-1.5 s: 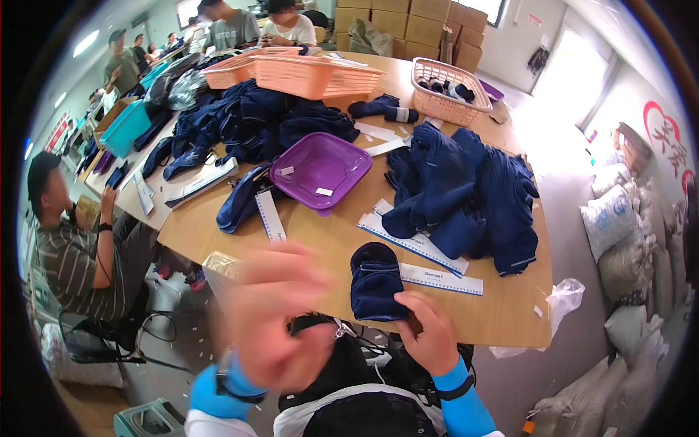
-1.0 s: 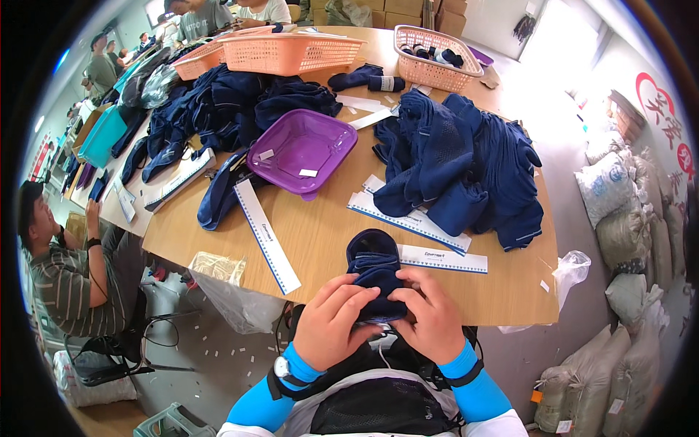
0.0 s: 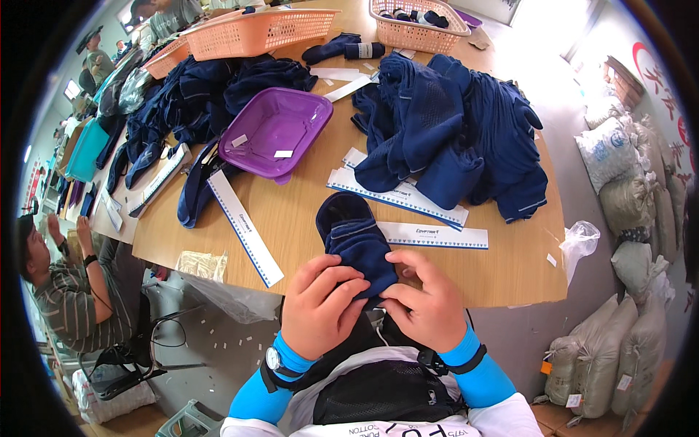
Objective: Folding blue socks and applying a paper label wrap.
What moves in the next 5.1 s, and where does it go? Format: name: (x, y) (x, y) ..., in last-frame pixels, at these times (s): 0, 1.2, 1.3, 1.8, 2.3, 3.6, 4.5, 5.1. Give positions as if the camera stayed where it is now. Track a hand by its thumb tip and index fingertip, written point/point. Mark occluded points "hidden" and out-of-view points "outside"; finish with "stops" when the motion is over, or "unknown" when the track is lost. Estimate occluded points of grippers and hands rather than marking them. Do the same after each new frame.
navy sock pair bundle: (356, 247) (356, 250) (359, 249) (364, 256) (364, 272) (358, 262) (369, 265) (354, 276)
left hand: (359, 302)/(365, 285) (368, 304)/(362, 280) (370, 304)/(364, 280) (376, 303)/(367, 280) (368, 314)/(360, 297) (356, 292)/(348, 265) (368, 290)/(357, 255) (357, 288)/(340, 273)
right hand: (385, 303)/(389, 294) (379, 258)/(396, 271) (383, 255)/(396, 265) (444, 261)/(441, 241) (383, 313)/(382, 291) (357, 242)/(367, 231) (363, 242)/(363, 239) (366, 265)/(358, 259)

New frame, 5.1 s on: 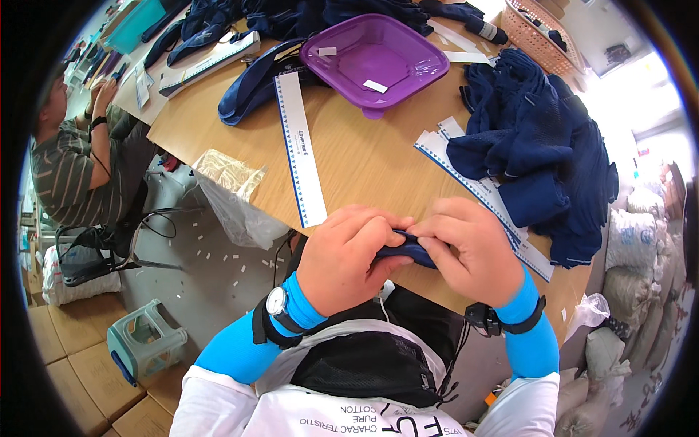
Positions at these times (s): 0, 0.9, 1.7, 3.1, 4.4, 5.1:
navy sock pair bundle: (406, 248) (426, 223) (515, 176) hidden (672, 200) (686, 195)
white paper label with blue border: (299, 149) (299, 149) (317, 232) (678, 191) hidden hidden
left hand: (400, 259)/(394, 239) (414, 245)/(408, 201) (342, 271)/(355, 265) unknown
right hand: (426, 242)/(422, 233) (448, 202)/(430, 219) (556, 156)/(518, 162) unknown

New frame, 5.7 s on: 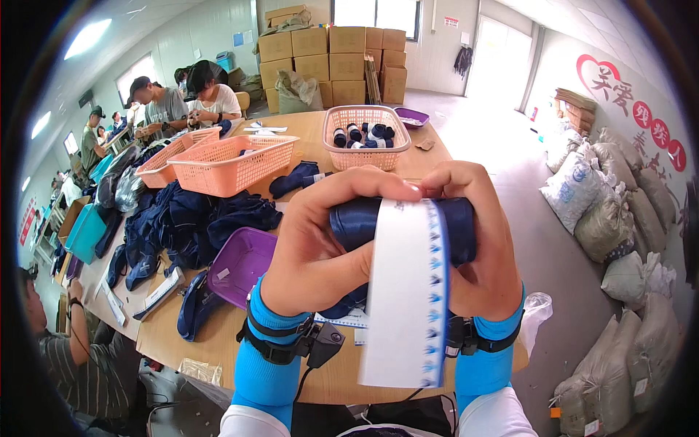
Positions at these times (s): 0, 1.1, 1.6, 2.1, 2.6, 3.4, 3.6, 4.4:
navy sock pair bundle: (402, 229) (406, 225) (404, 229) (412, 230) (405, 248) (406, 263) (402, 272) (427, 293)
white paper label with blue border: (407, 284) (399, 270) (389, 274) (406, 276) (407, 267) (410, 265) (402, 274) (427, 298)
left hand: (401, 247)/(406, 196) (385, 237)/(395, 218) (408, 243)/(394, 221) (421, 262)/(407, 228) (405, 273)/(402, 237) (419, 309)/(406, 252) (415, 326)/(400, 263) (428, 330)/(429, 291)
right hand: (403, 258)/(434, 183) (392, 248)/(402, 180) (397, 245)/(413, 200) (398, 247)/(417, 205) (402, 282)/(416, 204) (387, 339)/(419, 206) (386, 343)/(419, 223) (396, 373)/(432, 251)

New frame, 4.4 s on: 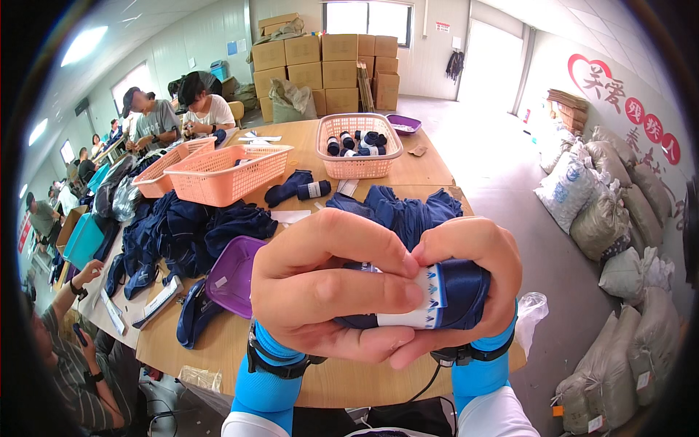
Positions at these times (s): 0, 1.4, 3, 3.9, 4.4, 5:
navy sock pair bundle: (415, 295) (426, 290) (429, 287) (436, 276) (454, 198) (440, 211)
white paper label with blue border: (415, 299) (432, 291) (426, 289) (430, 277) (456, 198) (449, 211)
left hand: (418, 330)/(417, 292) (424, 330)/(405, 295) (395, 290)/(403, 265) (407, 294)/(401, 292) (307, 206)/(310, 208) (340, 252)/(316, 145)
right hand: (389, 373)/(418, 255) (394, 353)/(411, 259) (389, 338)/(414, 261) (396, 327)/(428, 249) (455, 191)/(456, 181) (479, 208)/(453, 177)

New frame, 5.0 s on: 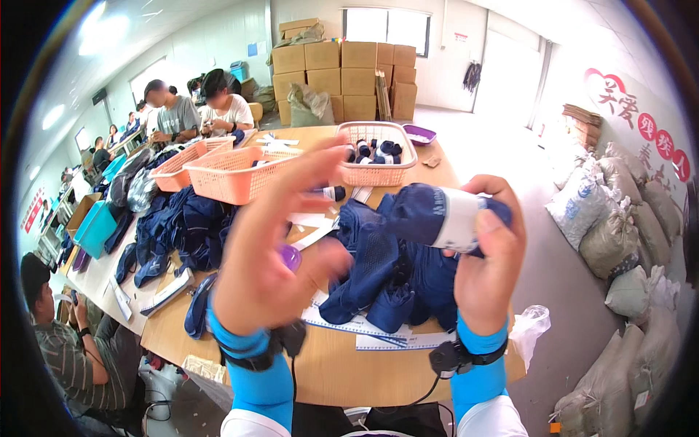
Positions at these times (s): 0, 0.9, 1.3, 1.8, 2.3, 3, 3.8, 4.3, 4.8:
navy sock pair bundle: (450, 220) (356, 222) (234, 166) (312, 179) stops
white paper label with blue border: (459, 221) (356, 225) (233, 165) (313, 177) stops
single navy sock: hidden hidden hidden (369, 241) (290, 215) (279, 342) (300, 368) (310, 368) (299, 373)
left hand: (353, 249)/(336, 150) (395, 245)/(380, 157) (298, 209)/(234, 117) (362, 297)/(365, 266) (284, 227)/(295, 197) (303, 387)/(293, 351) (299, 364)/(297, 339) (302, 366)/(298, 332) (296, 367)/(288, 334)
right hand: (485, 216)/(462, 187) (392, 217)/(367, 177) (536, 208)/(507, 153) (652, 279)/(648, 223) (635, 252)/(617, 209) (291, 381)/(273, 312) (348, 409)/(337, 397) outside (408, 345)/(397, 343)

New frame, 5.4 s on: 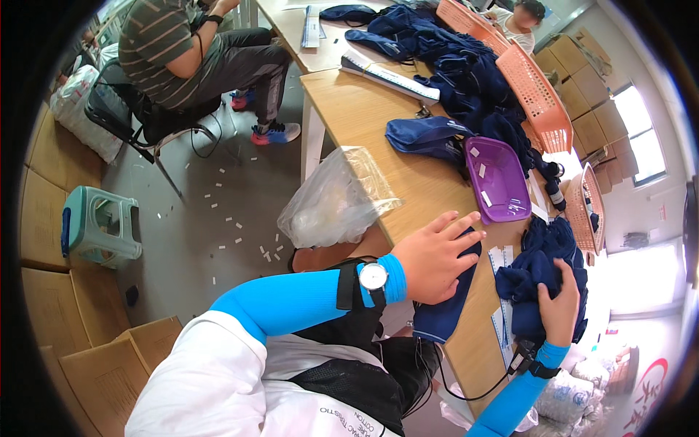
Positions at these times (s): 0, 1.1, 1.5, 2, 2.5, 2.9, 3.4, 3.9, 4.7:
single navy sock: (543, 279) (578, 291) (441, 345) (456, 343) (443, 342) (454, 291) (447, 285) (445, 284) (440, 303)
left hand: (454, 281)/(474, 256) (440, 278)/(469, 251) (435, 357)/(474, 321) (427, 348)/(458, 327) (400, 327)/(419, 318) (461, 228)/(480, 212) (458, 237)/(475, 219) (458, 235)/(469, 216) (458, 277)/(476, 257)
right hand: (548, 288)/(556, 272) (573, 311)/(582, 303) (478, 364)/(486, 324) (462, 345)/(463, 329) (486, 364)/(486, 352) (456, 346)/(465, 331) (430, 335)/(429, 333) (431, 339)/(431, 331) (433, 348)/(437, 338)

